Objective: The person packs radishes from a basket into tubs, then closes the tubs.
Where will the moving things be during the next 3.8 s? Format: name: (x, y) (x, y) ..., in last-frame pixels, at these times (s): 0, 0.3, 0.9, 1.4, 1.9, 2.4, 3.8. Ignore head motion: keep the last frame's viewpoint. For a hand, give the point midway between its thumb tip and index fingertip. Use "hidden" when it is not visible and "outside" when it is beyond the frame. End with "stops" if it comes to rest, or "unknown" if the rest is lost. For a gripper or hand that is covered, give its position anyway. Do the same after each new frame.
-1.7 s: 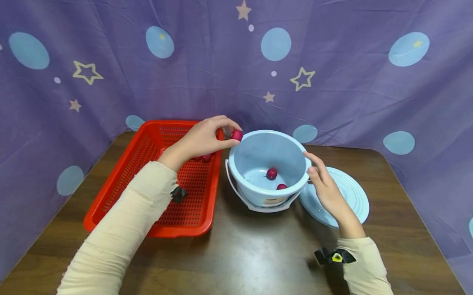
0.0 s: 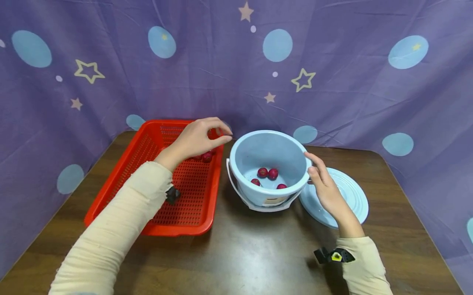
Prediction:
red radish: (189, 154) (189, 154) (189, 154) (189, 154) (189, 152) (188, 150) (205, 135)
left hand: (225, 137) (211, 138) (196, 143) (190, 150) (188, 154) (186, 153) (203, 138)

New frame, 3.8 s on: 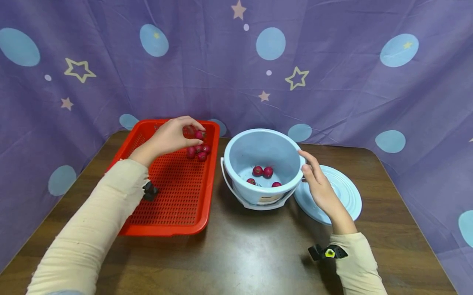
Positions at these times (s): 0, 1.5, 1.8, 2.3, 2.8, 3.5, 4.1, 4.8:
red radish: (199, 134) (234, 148) (239, 175) hidden hidden hidden hidden hidden
left hand: (197, 137) (232, 151) (228, 146) (214, 141) (194, 142) (188, 145) (190, 151) (190, 145)

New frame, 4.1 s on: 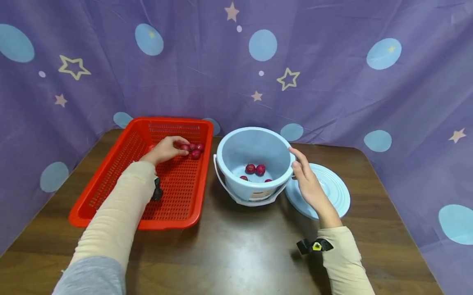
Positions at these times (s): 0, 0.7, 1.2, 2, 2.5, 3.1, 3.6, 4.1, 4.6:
red radish: (185, 148) (187, 143) (193, 135) (201, 128) (218, 132) (233, 143) (233, 173) stops
left hand: (184, 149) (184, 144) (191, 135) (199, 129) (216, 134) (231, 146) (231, 146) (224, 142) (208, 137)

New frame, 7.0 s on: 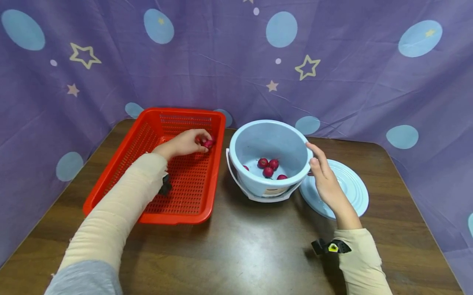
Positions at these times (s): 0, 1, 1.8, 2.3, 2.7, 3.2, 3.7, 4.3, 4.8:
red radish: (208, 143) (212, 135) (233, 137) (240, 141) (270, 178) hidden hidden hidden hidden
left hand: (204, 145) (209, 137) (229, 138) (233, 141) (224, 136) (208, 129) (200, 129) (197, 135) (199, 142)

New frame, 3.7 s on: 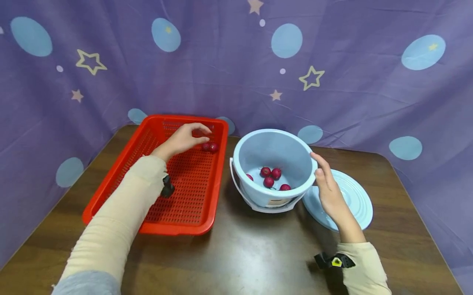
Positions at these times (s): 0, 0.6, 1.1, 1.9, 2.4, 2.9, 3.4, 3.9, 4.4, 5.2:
red radish: (206, 147) (206, 147) (204, 147) (201, 136) (207, 128) (212, 134) (226, 138) (242, 145) (249, 152) (255, 171)
left hand: (204, 136) (200, 142) (202, 149) (198, 138) (205, 131) (211, 137) (224, 140) (239, 146) (246, 154) (230, 137)

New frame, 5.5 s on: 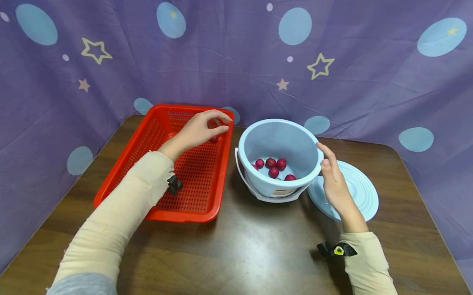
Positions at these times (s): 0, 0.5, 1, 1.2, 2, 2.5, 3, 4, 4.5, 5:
red radish: (214, 138) (214, 138) (214, 138) (214, 137) (215, 137) (218, 127) (223, 126) (252, 133) (258, 142) (258, 142)
left hand: (225, 125) (214, 128) (209, 134) (210, 136) (212, 138) (213, 128) (218, 126) (247, 134) (252, 144) (252, 143)

